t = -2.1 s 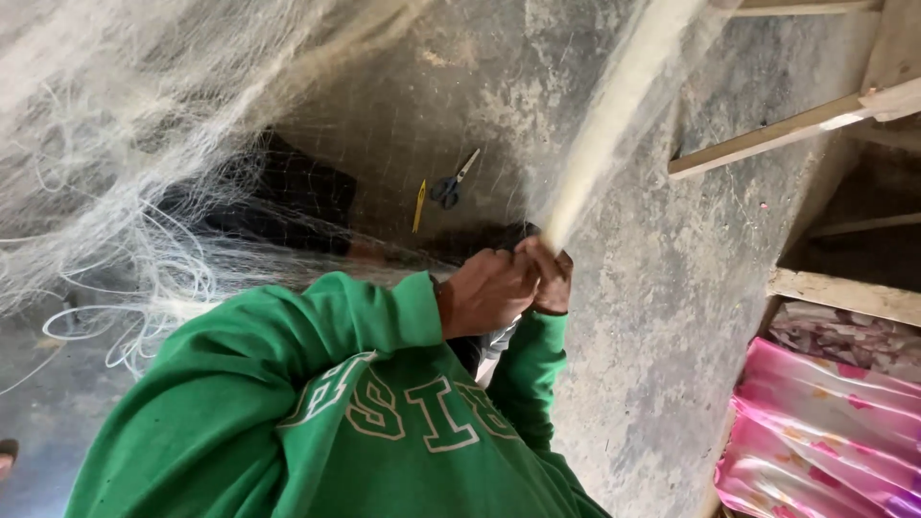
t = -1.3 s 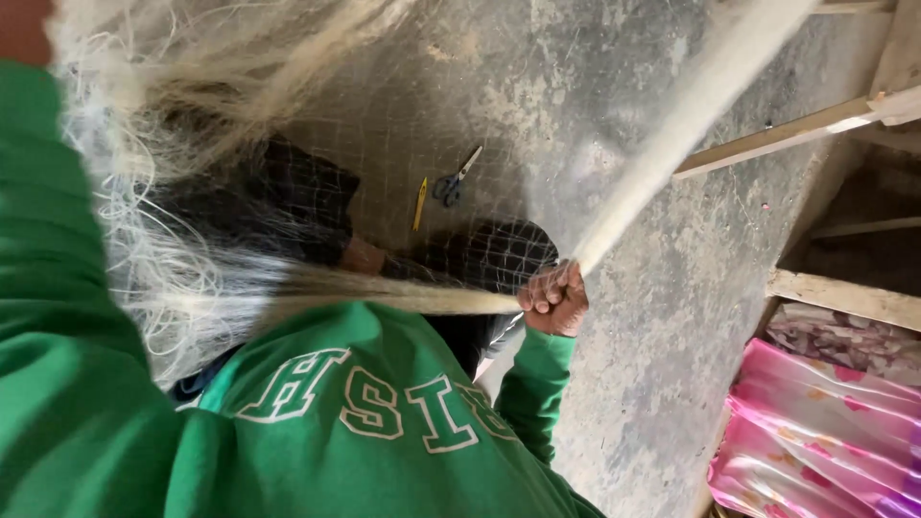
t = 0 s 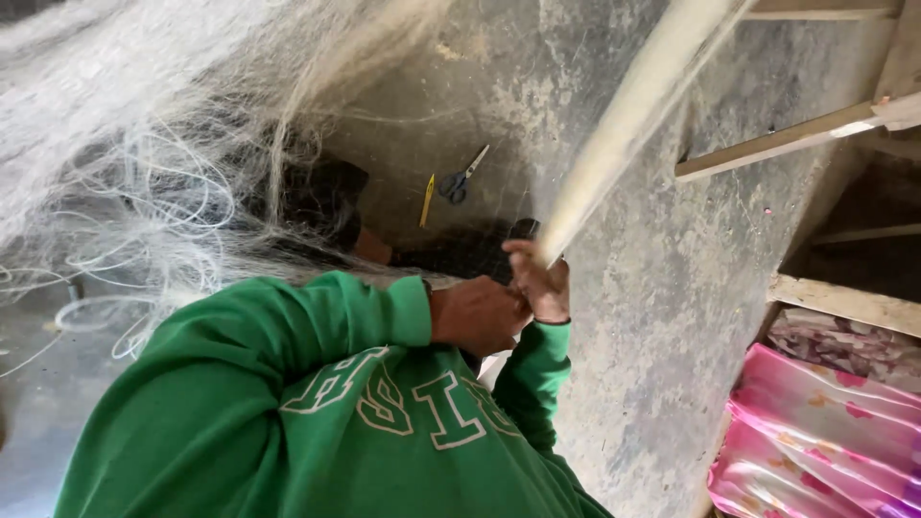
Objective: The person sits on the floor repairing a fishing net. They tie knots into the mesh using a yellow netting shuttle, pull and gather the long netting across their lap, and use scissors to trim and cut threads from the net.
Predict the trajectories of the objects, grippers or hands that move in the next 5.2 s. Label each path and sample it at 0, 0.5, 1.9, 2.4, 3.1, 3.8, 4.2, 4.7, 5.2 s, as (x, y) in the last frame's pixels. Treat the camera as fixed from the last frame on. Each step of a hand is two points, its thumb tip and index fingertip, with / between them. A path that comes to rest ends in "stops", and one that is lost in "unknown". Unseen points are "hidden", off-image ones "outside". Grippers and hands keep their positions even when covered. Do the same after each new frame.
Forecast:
white nylon fishing net: (216, 144) (231, 128) (255, 110) (280, 83) (288, 66) (267, 76) (258, 76) (243, 66) (165, 19)
left hand: (516, 338)/(510, 316) (529, 366)/(544, 326) (457, 330)/(457, 285) (435, 182)/(413, 147) (498, 154)/(490, 84) (440, 150)/(412, 85) (417, 140)/(387, 77) (401, 121)/(371, 101) (357, 28)/(323, 10)
right hand: (515, 261)/(511, 245) (582, 257)/(569, 268) (564, 258)/(548, 263) (569, 274)/(553, 278) (575, 288)/(560, 294) (576, 286)/(563, 294) (575, 284)/(561, 293) (566, 280)/(557, 285) (519, 246)/(500, 258)

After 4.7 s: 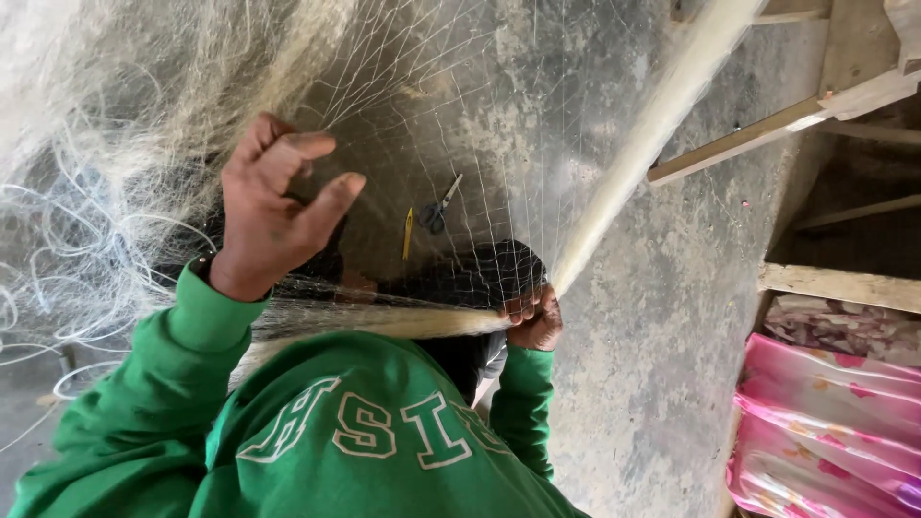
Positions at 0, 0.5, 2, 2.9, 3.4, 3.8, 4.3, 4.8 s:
white nylon fishing net: (209, 137) (128, 111) (177, 33) (200, 16) outside (345, 20) (333, 26) (281, 17)
blue-handled scissors: (440, 206) (440, 206) (440, 206) (440, 206) (440, 206) (452, 190) (443, 188) (434, 204)
left hand: (357, 175)/(327, 160) (300, 104)/(269, 91) (420, 19)/(407, 12) (453, 90)/(480, 70) (453, 98)/(487, 93) (451, 101)/(485, 99) (467, 106)/(493, 102) (456, 106)/(475, 92)
right hand: (545, 297)/(538, 303) (495, 271)/(478, 284) (498, 262)/(484, 276) (460, 181)/(453, 198) (412, 214)/(419, 212) (438, 198)/(450, 191) (436, 204)/(445, 192) (436, 216)/(441, 214)

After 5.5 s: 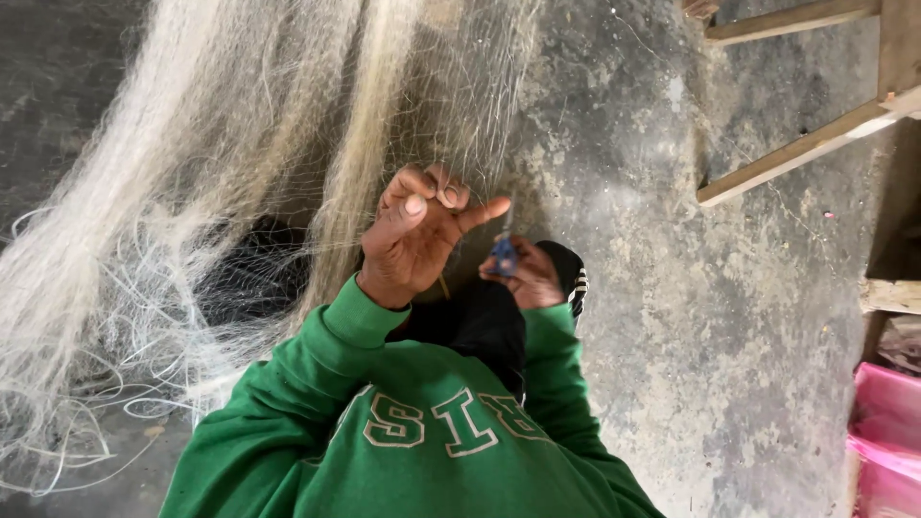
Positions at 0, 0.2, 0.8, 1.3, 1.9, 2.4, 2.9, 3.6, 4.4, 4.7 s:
white nylon fishing net: (245, 180) (248, 185) (237, 195) (238, 197) (256, 195) (262, 198) (253, 201) (263, 189) (274, 186) (277, 185)
blue-handled scissors: (505, 248) (581, 256) (551, 247) (545, 238) (546, 240) (547, 241) (572, 255) (540, 259) (532, 244) (532, 239)
left hand: (419, 204)/(428, 199) (427, 205)/(437, 202) (429, 209)/(439, 210) (435, 215)/(448, 211) (436, 219)/(450, 215) (439, 219)/(454, 217) (404, 200)/(426, 195) (388, 188)/(412, 181) (391, 193)/(416, 185) (398, 197)/(419, 191)
right hand: (507, 263)/(503, 244) (611, 299)/(559, 263) (581, 278)/(546, 269) (568, 254)/(548, 262) (562, 253)/(548, 261) (562, 258)/(548, 259) (595, 289)/(569, 264) (571, 291)/(533, 267) (569, 262)/(541, 265) (572, 256)/(542, 262)

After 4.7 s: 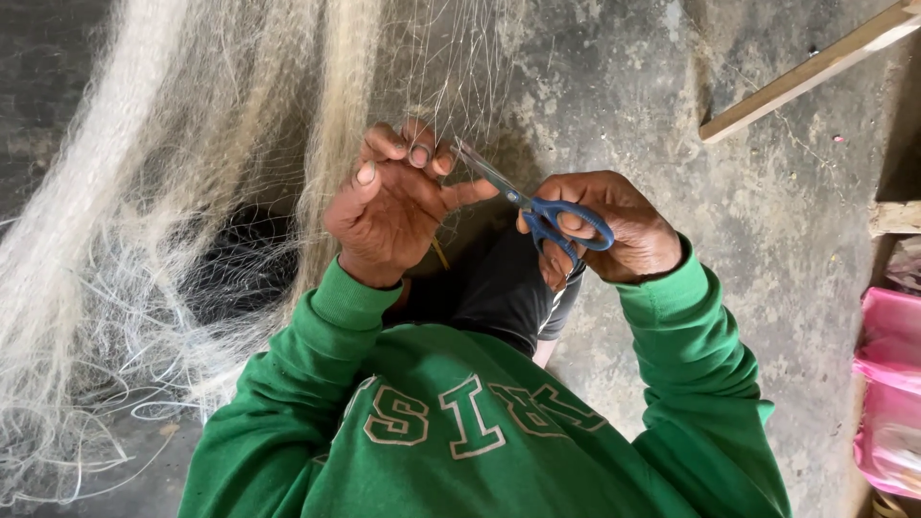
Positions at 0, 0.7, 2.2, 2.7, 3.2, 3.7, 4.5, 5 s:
white nylon fishing net: (230, 173) (239, 173) (214, 175) (206, 177) (208, 174) (207, 170) (197, 174) (205, 156)
blue-handled scissors: (527, 203) (527, 200) (524, 195) (526, 187) (574, 212) (559, 213) (523, 198) (529, 182)
left hand: (372, 172)/(394, 162) (381, 177)/(398, 167) (374, 184)/(396, 179) (375, 183)/(396, 179) (352, 170)/(381, 166) (366, 178)/(388, 173) (444, 146)/(448, 127) (439, 125)/(452, 126)
right hand: (572, 220)/(540, 228) (563, 218)/(537, 225) (548, 229)/(532, 208) (543, 216)/(529, 198) (598, 242)/(561, 214) (606, 254)/(551, 214) (557, 238)/(521, 209) (558, 219)/(522, 193)

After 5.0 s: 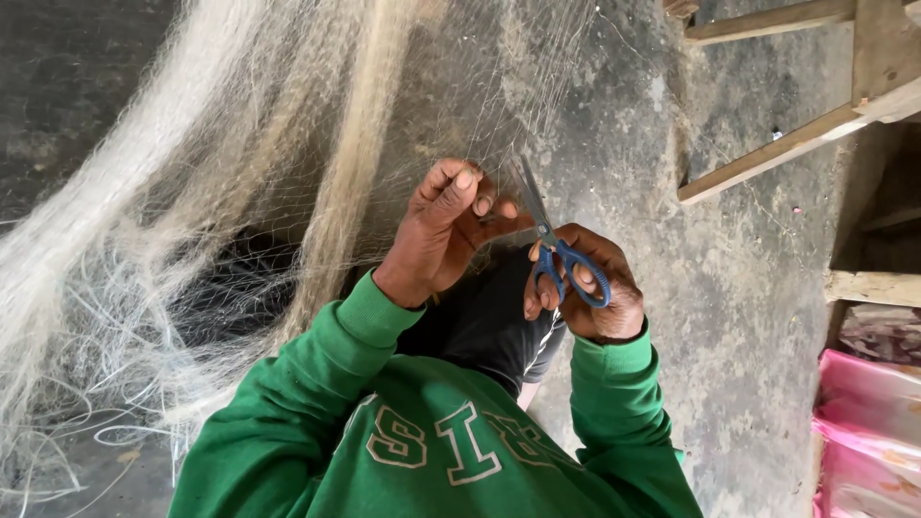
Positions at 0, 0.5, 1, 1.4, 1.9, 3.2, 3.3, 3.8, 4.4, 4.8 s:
white nylon fishing net: (245, 187) (269, 171) (278, 158) (283, 156) (286, 157) (274, 162) (276, 162) (290, 159) (289, 164) (286, 166)
right hand: (574, 274)/(538, 246) (578, 259)/(545, 237) (575, 251)/(546, 230) (586, 261)/(554, 231) (587, 264)/(551, 230) (575, 262)/(556, 243) (574, 260)/(556, 242) (571, 260)/(554, 246) (579, 265)/(559, 244) (577, 261)/(552, 242)

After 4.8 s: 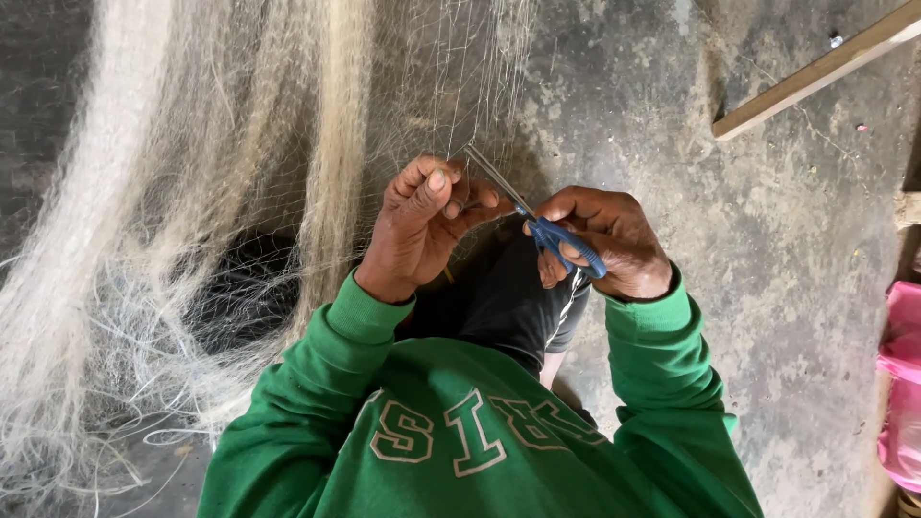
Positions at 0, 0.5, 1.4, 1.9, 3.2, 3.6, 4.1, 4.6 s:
white nylon fishing net: (230, 187) (240, 186) (252, 184) (258, 184) (259, 187) (251, 191) (214, 197) (244, 196)
blue-handled scissors: (532, 219) (539, 215) (536, 197) (535, 191) (548, 222) (530, 206) (533, 205) (538, 207)
left hand: (441, 179)/(454, 183) (443, 178)/(456, 177) (440, 167)/(453, 179) (446, 169)/(457, 183) (468, 190)/(477, 173) (475, 193)/(482, 171) (475, 193)/(485, 178) (476, 194)/(487, 178)
right hand: (566, 251)/(541, 228) (571, 249)/(548, 226) (580, 223)/(535, 197) (574, 216)/(529, 186) (578, 250)/(543, 207) (548, 235)/(549, 195) stops

